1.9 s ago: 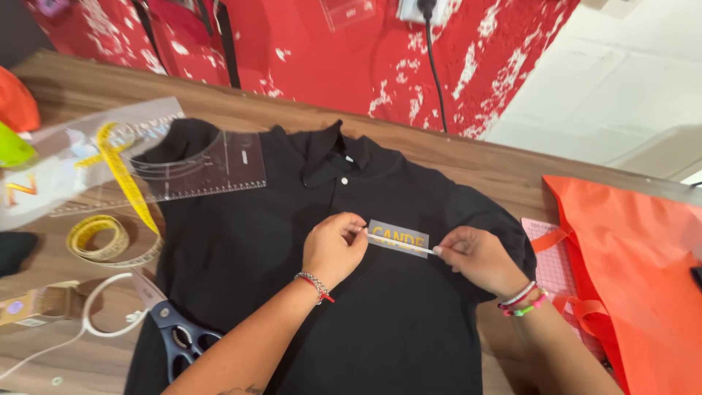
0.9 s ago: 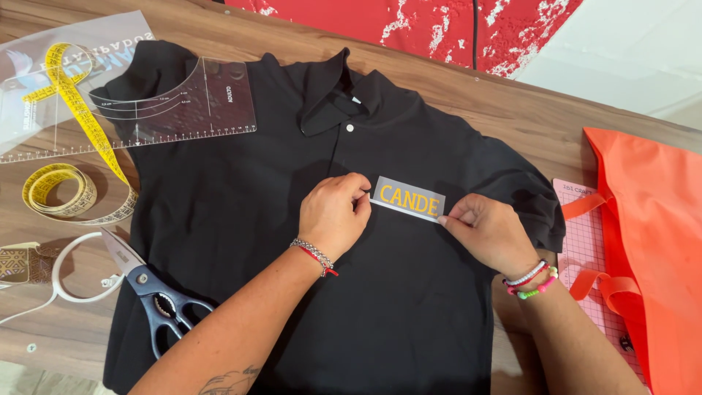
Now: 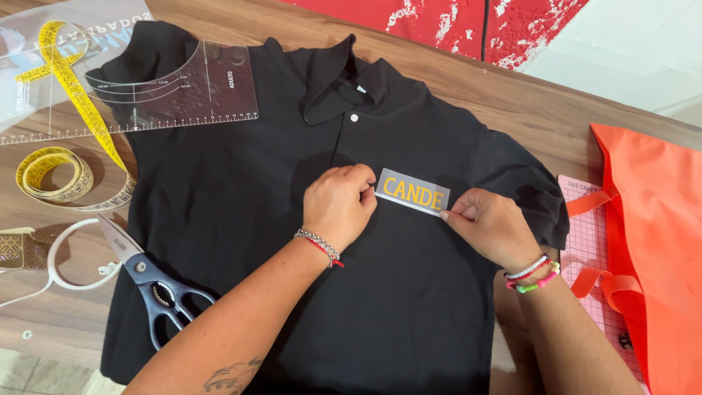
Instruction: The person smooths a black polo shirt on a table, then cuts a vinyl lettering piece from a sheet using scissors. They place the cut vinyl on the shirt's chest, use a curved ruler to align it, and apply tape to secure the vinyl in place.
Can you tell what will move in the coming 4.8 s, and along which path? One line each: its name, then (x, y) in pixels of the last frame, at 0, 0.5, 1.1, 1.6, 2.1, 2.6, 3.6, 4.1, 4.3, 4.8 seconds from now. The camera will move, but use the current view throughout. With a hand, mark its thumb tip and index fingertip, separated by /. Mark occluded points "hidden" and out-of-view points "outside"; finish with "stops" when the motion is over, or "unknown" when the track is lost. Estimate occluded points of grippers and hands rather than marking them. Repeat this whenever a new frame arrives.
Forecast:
thin white tape strip: (18, 300) (18, 300) (18, 300) (18, 300) (18, 300) (19, 309) (23, 328) (16, 365) (16, 361) (19, 354)
scissors with dark blue handles: (149, 278) (149, 278) (149, 278) (149, 278) (149, 278) (149, 278) (136, 261) (201, 262) (206, 259) outside
left hand: (365, 191)/(369, 184) (415, 235)/(436, 212) (385, 235)/(382, 196) (382, 236)/(382, 197) (381, 227)/(367, 221) (69, 345)/(71, 328) outside outside outside outside
right hand: (452, 219)/(455, 217) (451, 219)/(455, 216) (450, 217)/(455, 217) (449, 219)/(444, 206) (459, 242)/(450, 221) (385, 259)/(382, 243) (89, 314)/(90, 293) (190, 317)/(203, 284) (217, 318)/(219, 274) outside

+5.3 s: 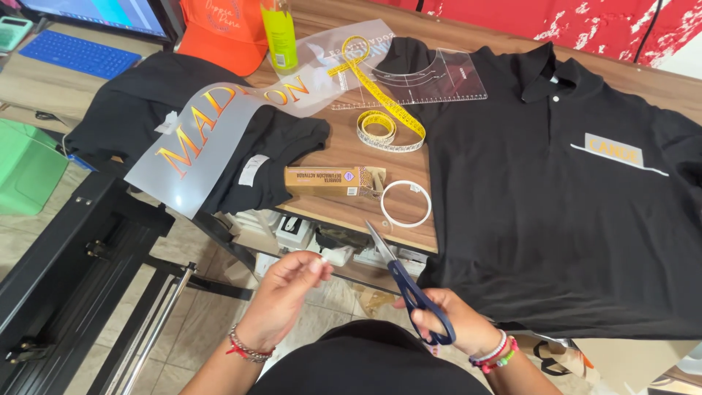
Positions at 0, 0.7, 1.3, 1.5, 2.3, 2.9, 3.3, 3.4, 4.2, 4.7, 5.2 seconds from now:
thin white tape strip: (338, 256) (407, 216) (604, 205) (637, 188) (618, 133) (604, 147) (607, 149) (607, 149) (607, 149) (609, 144) (615, 147)
scissors with dark blue handles: (409, 287) (454, 215) (439, 159) stops
left hand: (317, 267)/(323, 266) (402, 226)/(420, 222) (580, 193)/(576, 175) (646, 192)/(638, 187) (597, 134)/(597, 125) (587, 134)/(591, 128) (588, 135)/(594, 128) stops
right hand: (413, 316)/(404, 316) (482, 228)/(480, 220) (633, 183)/(634, 173) (682, 166)/(690, 160) (656, 130)/(652, 129) (632, 151)/(634, 147) (633, 153)/(636, 149) (633, 153)/(636, 148) (635, 154)/(638, 149) (623, 150)/(607, 142) (660, 165)/(651, 152)

